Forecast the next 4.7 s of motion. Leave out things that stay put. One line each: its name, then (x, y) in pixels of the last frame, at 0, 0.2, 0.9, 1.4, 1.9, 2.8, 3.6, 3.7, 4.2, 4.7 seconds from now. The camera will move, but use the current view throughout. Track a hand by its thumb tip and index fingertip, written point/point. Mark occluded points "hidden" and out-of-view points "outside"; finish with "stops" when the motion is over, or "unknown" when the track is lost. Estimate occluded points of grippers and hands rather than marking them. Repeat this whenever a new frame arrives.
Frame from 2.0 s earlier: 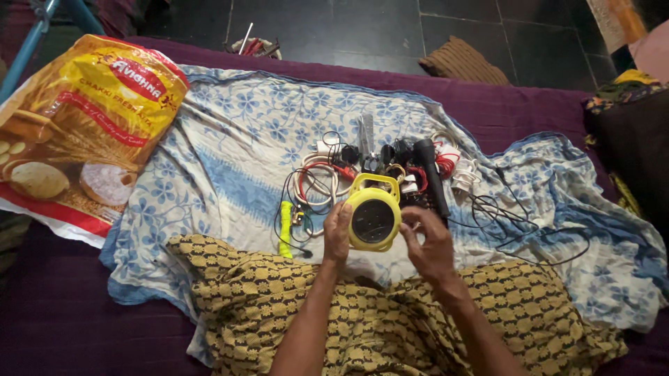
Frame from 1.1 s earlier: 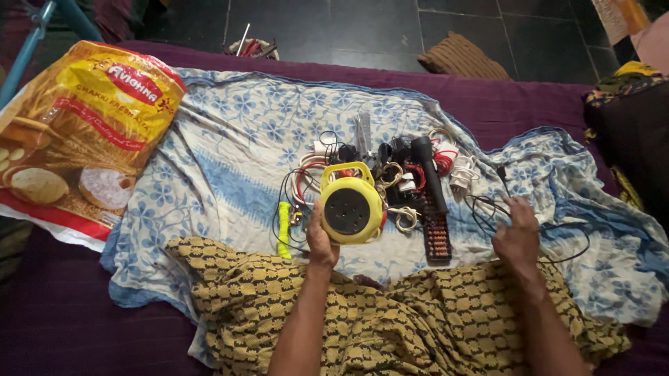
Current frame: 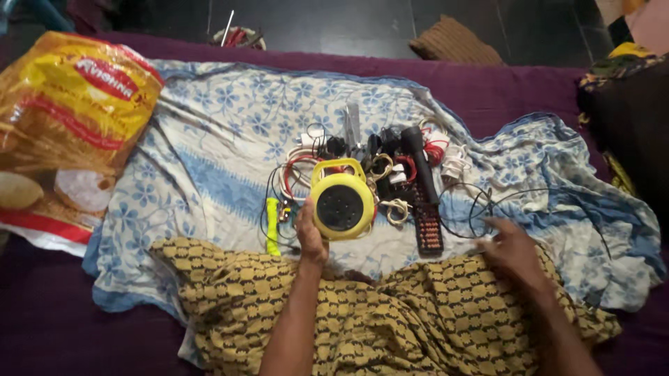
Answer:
yellow extension cord reel: (341, 204) (341, 202) (355, 203) (357, 206) (357, 207) (355, 205) (354, 204) (354, 204) (355, 208) (358, 209)
left hand: (306, 201)/(320, 194) (305, 200)/(320, 192) (324, 194)/(336, 193) (332, 197)/(343, 193) (336, 197)/(344, 193) (335, 197)/(344, 196) (334, 199)/(337, 190) (333, 200)/(336, 190) (329, 198)/(340, 191) (336, 199)/(342, 192)
right hand: (478, 244)/(483, 222) (478, 241)/(479, 234) (512, 221)/(521, 208) (372, 223)/(366, 196) (368, 224)/(355, 205) (351, 222)/(366, 199) (353, 200)/(369, 218) (359, 200)/(366, 218) (367, 226)/(363, 202) (361, 227)/(355, 199)

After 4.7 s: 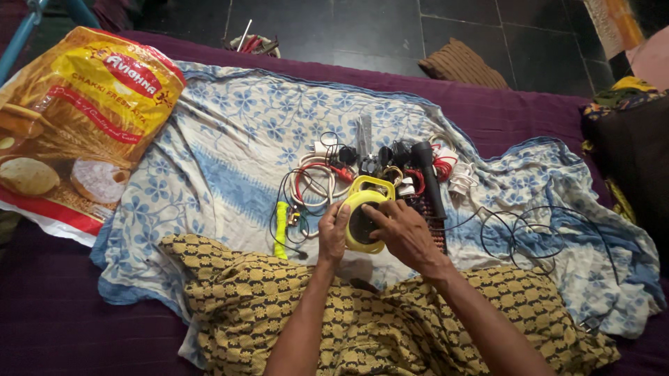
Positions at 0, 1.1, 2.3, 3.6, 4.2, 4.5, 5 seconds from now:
right hand: (371, 236)/(366, 207) (358, 227)/(388, 216) (377, 239)/(363, 212) (399, 214)/(395, 191) (408, 224)/(394, 216) (385, 229)/(375, 208) (371, 243)/(364, 213)

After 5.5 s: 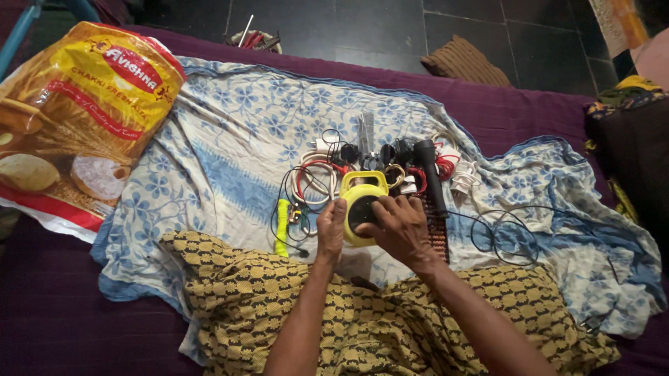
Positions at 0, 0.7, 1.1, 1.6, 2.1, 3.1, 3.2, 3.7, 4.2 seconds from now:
yellow extension cord reel: (364, 212) (358, 207) (365, 208) (359, 207) (340, 200) (360, 210) (361, 212) (371, 216) (376, 223)
left hand: (340, 202)/(351, 203) (338, 206)/(341, 200) (354, 212)/(348, 196) (357, 218)/(351, 197) (335, 213)/(334, 196) (355, 219)/(351, 202) (356, 221)/(353, 202) (356, 212)/(360, 203) (356, 209)/(366, 208)
right hand: (356, 230)/(377, 207) (354, 208)/(372, 220) (360, 219)/(366, 220) (402, 218)/(401, 210) (530, 211)/(528, 203) (493, 250)/(495, 254) (461, 242)/(459, 235) (380, 236)/(374, 204) (399, 233)/(357, 226)

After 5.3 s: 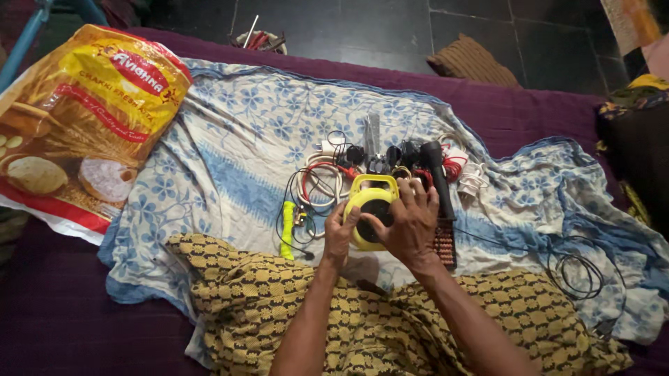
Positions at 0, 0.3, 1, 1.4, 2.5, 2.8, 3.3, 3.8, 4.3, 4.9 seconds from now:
left hand: (356, 207)/(360, 198) (367, 223)/(360, 198) (362, 218)/(362, 199) (370, 224)/(363, 198) (358, 212)/(356, 199) (357, 213)/(358, 197) (353, 214)/(356, 200) (352, 213)/(357, 199) (353, 212)/(357, 199) (359, 215)/(358, 202)
right hand: (365, 218)/(393, 201) (377, 215)/(393, 213) (364, 226)/(390, 199) (367, 218)/(397, 219) (377, 230)/(373, 226) (383, 232)/(365, 215) (377, 235)/(378, 201) (377, 238)/(371, 203) (368, 230)/(384, 197) (368, 226)/(394, 198)

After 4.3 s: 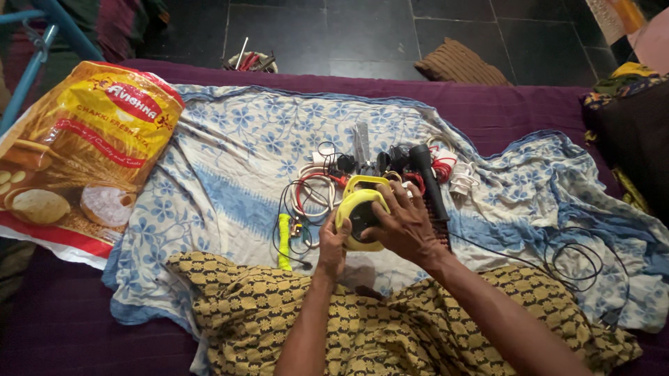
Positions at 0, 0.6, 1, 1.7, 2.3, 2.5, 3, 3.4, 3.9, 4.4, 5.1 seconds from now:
yellow extension cord reel: (365, 215) (367, 218) (370, 211) (349, 211) (359, 213) (358, 210) (333, 199) (352, 206) (363, 212) (379, 211) (363, 210)
left hand: (347, 218)/(351, 205) (353, 221)/(354, 208) (367, 226)/(355, 203) (324, 214)/(333, 204) (354, 231)/(350, 206) (357, 229)/(350, 202) (333, 218)/(322, 194) (355, 225)/(335, 195) (337, 215)/(337, 196) (361, 218)/(359, 198) (343, 219)/(343, 204)
right hand: (362, 235)/(377, 201) (362, 231)/(386, 202) (374, 214)/(382, 236) (362, 231)/(368, 226) (380, 230)/(391, 212) (389, 229)/(394, 212) (477, 236)/(479, 232) (424, 237)/(438, 216) (374, 230)/(375, 201) (377, 231)/(387, 200) (374, 228)/(385, 204)

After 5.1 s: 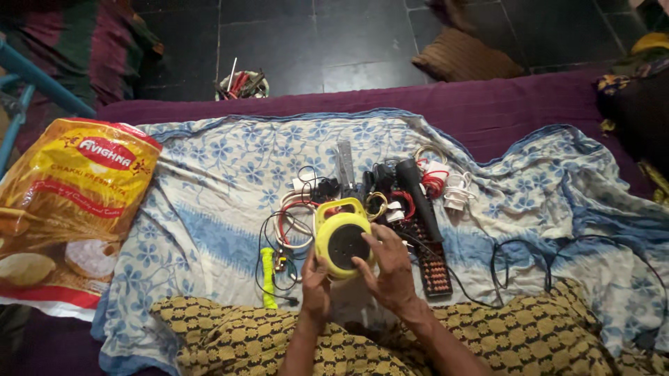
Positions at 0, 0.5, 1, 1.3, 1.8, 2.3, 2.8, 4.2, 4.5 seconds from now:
right hand: (356, 261)/(366, 235) (358, 261)/(360, 256) (364, 260)/(357, 234) (371, 268)/(350, 237) (350, 264)/(360, 225) (339, 248)/(369, 238) (348, 249)/(369, 254) (356, 265)/(350, 226) (345, 261)/(361, 234)

